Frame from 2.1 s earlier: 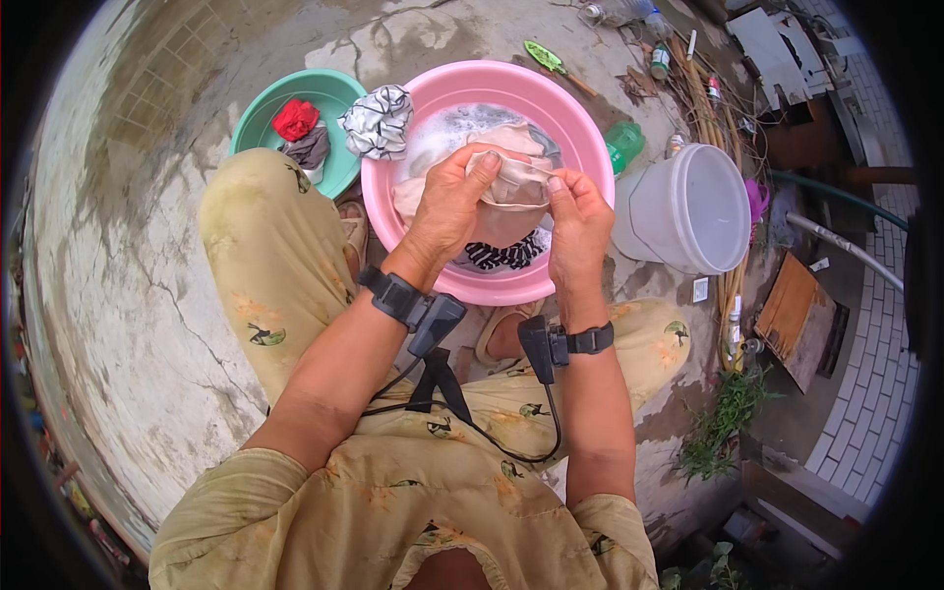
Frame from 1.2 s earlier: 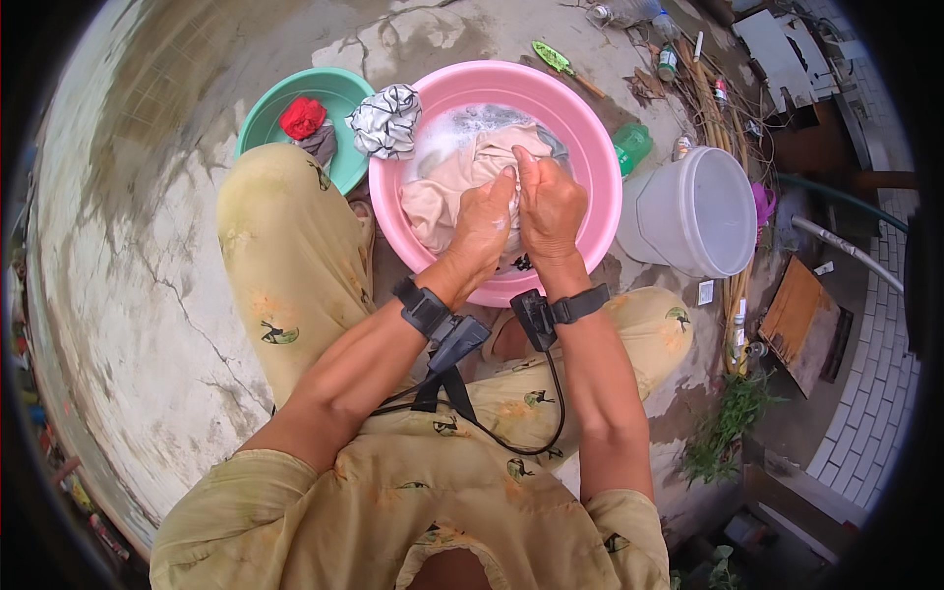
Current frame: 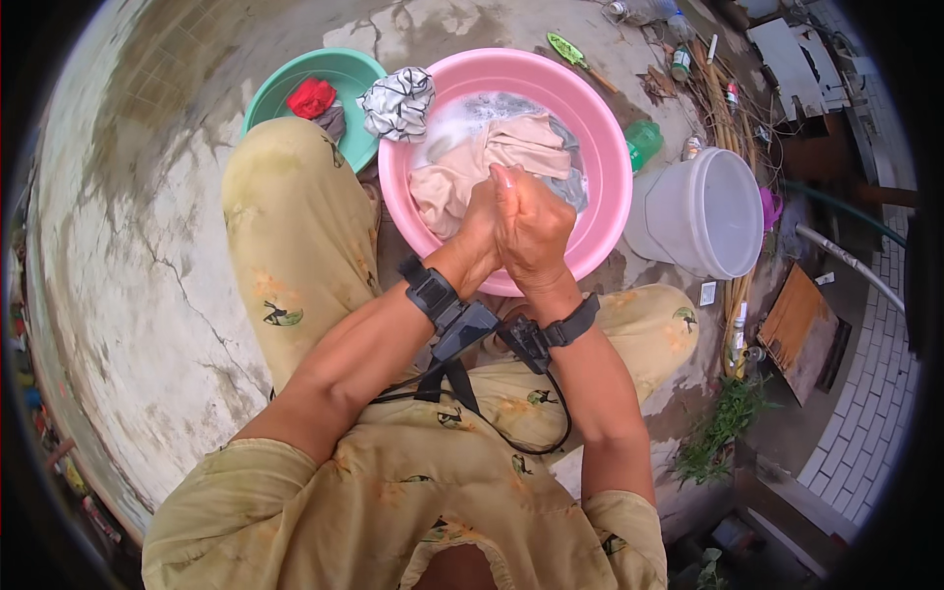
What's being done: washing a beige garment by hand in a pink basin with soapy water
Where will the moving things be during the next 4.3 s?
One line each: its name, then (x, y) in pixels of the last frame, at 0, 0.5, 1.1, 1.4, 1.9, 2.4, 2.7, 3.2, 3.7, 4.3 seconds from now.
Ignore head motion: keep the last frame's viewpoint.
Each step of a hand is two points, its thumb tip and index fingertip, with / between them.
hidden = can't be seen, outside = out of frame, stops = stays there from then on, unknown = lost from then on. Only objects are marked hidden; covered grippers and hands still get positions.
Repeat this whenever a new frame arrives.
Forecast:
beige garment: (484, 170) (504, 180) (520, 187) (523, 188) (524, 187) (523, 186) (526, 189) (525, 188) (519, 177) (520, 175)
left hand: (512, 167)/(537, 190) (507, 143)/(531, 161) (523, 153)/(534, 164) (528, 188)/(529, 187) (530, 187)/(533, 189) (531, 191)/(536, 195) (531, 192)/(538, 194) (534, 188)/(537, 192) (502, 140)/(514, 146) (500, 134)/(511, 139)
right hand: (496, 170)/(509, 198) (573, 141)/(556, 175) (558, 181)/(550, 178) (553, 184)/(548, 183) (554, 189)/(552, 190) (559, 190)/(554, 190) (564, 192)/(557, 190) (569, 188)/(557, 184) (576, 191)/(569, 164) (565, 180)/(556, 161)

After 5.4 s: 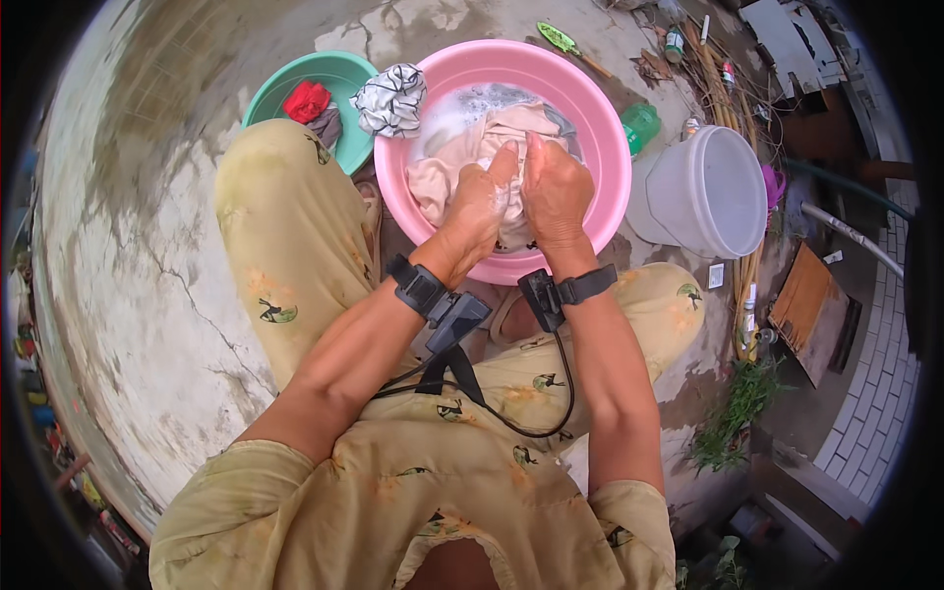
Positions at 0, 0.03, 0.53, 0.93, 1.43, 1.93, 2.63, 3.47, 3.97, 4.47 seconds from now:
beige garment: (487, 165) (482, 163) (487, 162) (509, 171) (512, 176) (512, 176) (514, 173) (505, 179) (493, 183) (515, 188)
left hand: (502, 135)/(517, 165) (505, 137)/(518, 168) (506, 130)/(524, 154) (501, 124)/(526, 130) (510, 141)/(519, 150) (512, 142)/(518, 155) (506, 141)/(517, 152) (480, 146)/(495, 129) (458, 136)/(467, 115) (502, 170)/(513, 150)
right hand: (508, 151)/(511, 169) (519, 144)/(524, 164) (537, 142)/(541, 170) (588, 141)/(563, 152) (542, 179)/(531, 176) (536, 183)/(523, 180) (542, 184)/(527, 168) (667, 375)/(665, 365) (547, 400)/(545, 400) (511, 385)/(509, 389)

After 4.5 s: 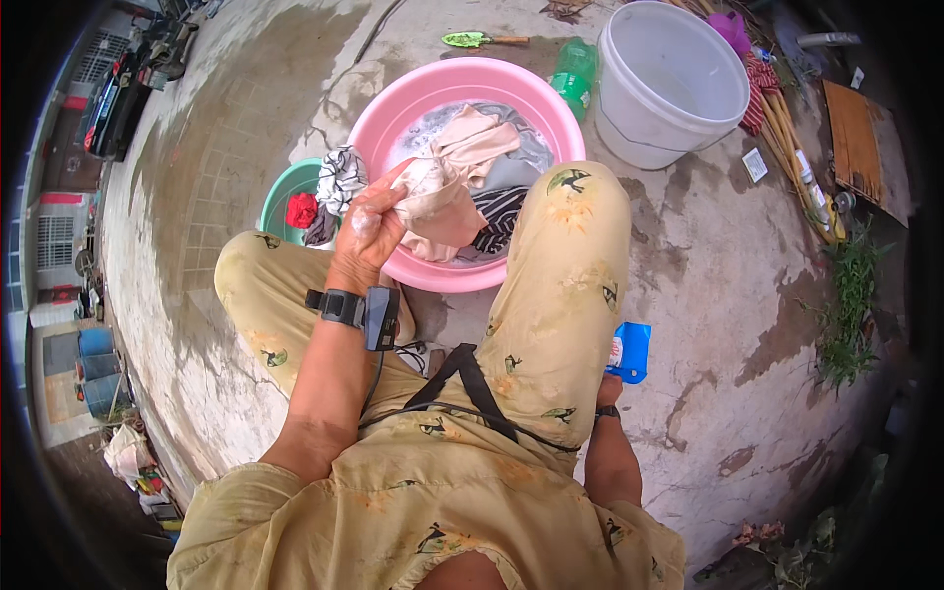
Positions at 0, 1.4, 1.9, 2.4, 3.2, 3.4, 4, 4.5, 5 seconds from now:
beige garment: (443, 192) (445, 170) (411, 164) (397, 183) stops
left hand: (411, 185)/(426, 161) (416, 163)/(433, 131) (430, 169)/(451, 130) (431, 172)/(447, 136) stops
right hand: (598, 378)/(599, 383) (610, 375)/(613, 380) (601, 159)/(597, 150) (452, 147)/(451, 139) (458, 151)/(462, 143) (451, 150)/(452, 145) (454, 151)/(462, 146) stops

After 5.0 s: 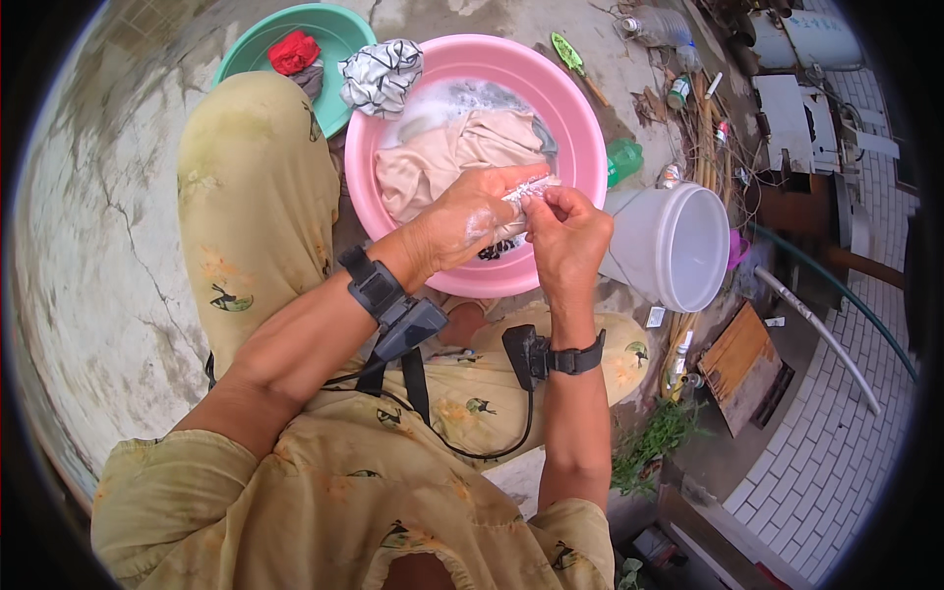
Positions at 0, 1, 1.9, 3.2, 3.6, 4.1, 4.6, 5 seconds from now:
beige garment: (466, 165) (475, 169) (484, 170) (495, 171) (455, 163) (480, 168) (493, 167) (490, 161)
left hand: (529, 214)/(546, 179) (524, 217)/(548, 177) (516, 208)/(548, 167) (513, 153)/(530, 160) (501, 139)/(521, 163) (514, 132)/(530, 155) (509, 142)/(514, 135) (505, 131)/(515, 128)
right hand: (540, 196)/(547, 195) (545, 197)/(550, 193) (560, 192)/(566, 189) (572, 167)/(567, 165) (498, 160)/(499, 186) (559, 141)/(542, 168) (562, 167)/(544, 161) (524, 177)/(534, 165)

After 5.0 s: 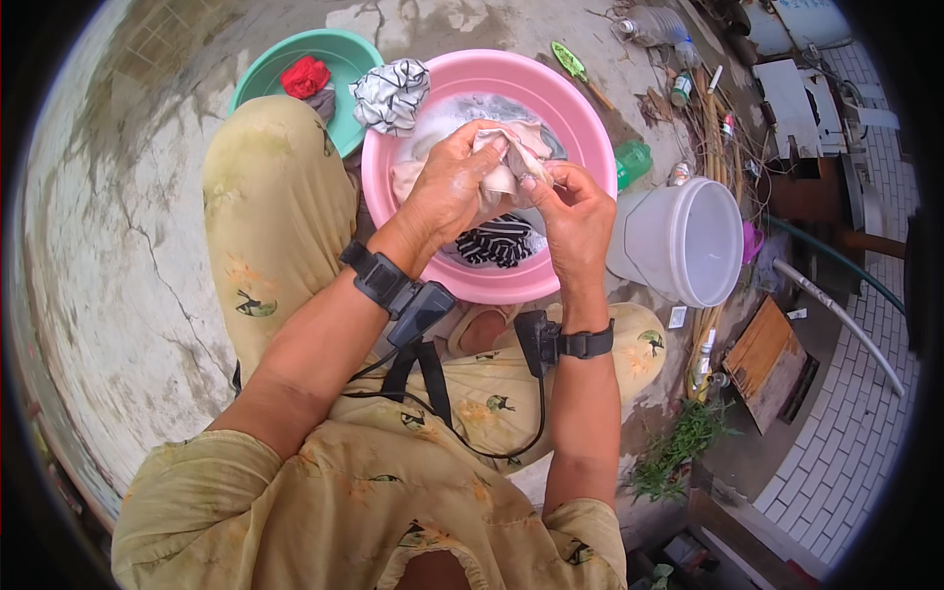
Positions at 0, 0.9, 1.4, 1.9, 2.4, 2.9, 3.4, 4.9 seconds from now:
beige garment: (496, 170) (504, 182) (516, 174) (510, 163) (501, 180) (464, 170) (458, 173) (504, 185)
left hand: (507, 140)/(517, 136) (515, 153)/(510, 138) (512, 154)/(519, 145) (503, 126)/(519, 121) (486, 130)/(503, 144) (498, 151)/(513, 174) (496, 150)/(514, 168) (490, 129)/(521, 139)
right hand: (529, 182)/(538, 171) (559, 175)/(554, 171) (595, 171)/(588, 164) (555, 173)/(551, 152) (569, 157)/(562, 154) (494, 155)/(505, 186) (505, 153)/(508, 160) (592, 149)/(574, 148)

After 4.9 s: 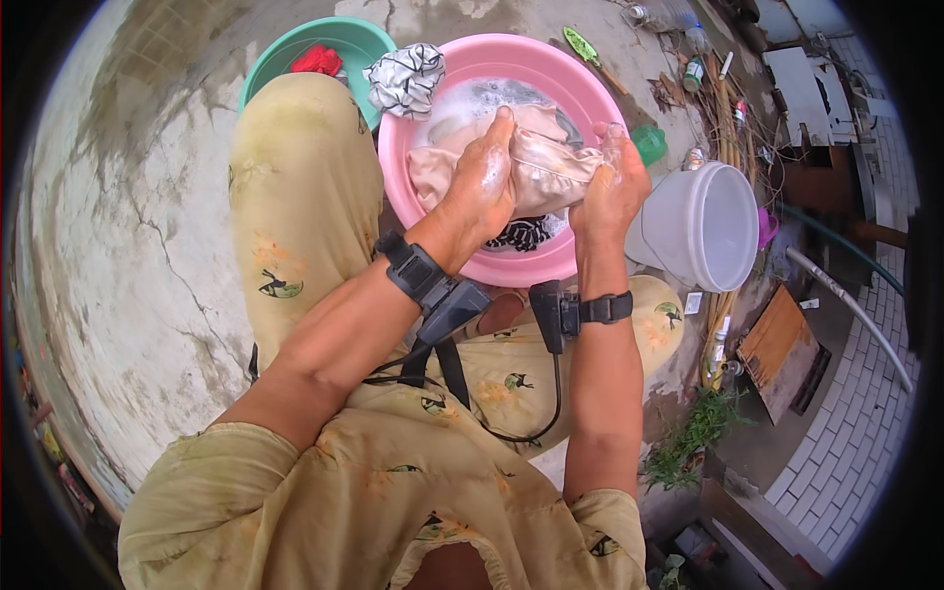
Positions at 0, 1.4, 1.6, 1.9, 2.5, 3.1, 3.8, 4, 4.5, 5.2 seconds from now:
beige garment: (524, 165) (509, 156) (519, 159) (494, 164) (487, 158) (525, 176) (541, 186) (535, 179) (537, 169) (522, 153)
left hand: (508, 109)/(540, 120) (505, 122)/(521, 123) (500, 118)/(517, 119) (467, 97)/(485, 97) (482, 95)/(496, 96) (518, 119)/(534, 124) (545, 136)/(554, 139) (539, 127)/(550, 131) (538, 119)/(559, 118) (543, 154)/(554, 142)
right hand: (611, 129)/(592, 128) (768, 245)/(754, 223) (761, 360)/(756, 341) (591, 407)/(588, 402) (480, 373)/(476, 373) (481, 361)/(483, 358) (462, 362)/(462, 364) (461, 362)/(461, 363) (554, 394)/(552, 392) (575, 143)/(576, 150)

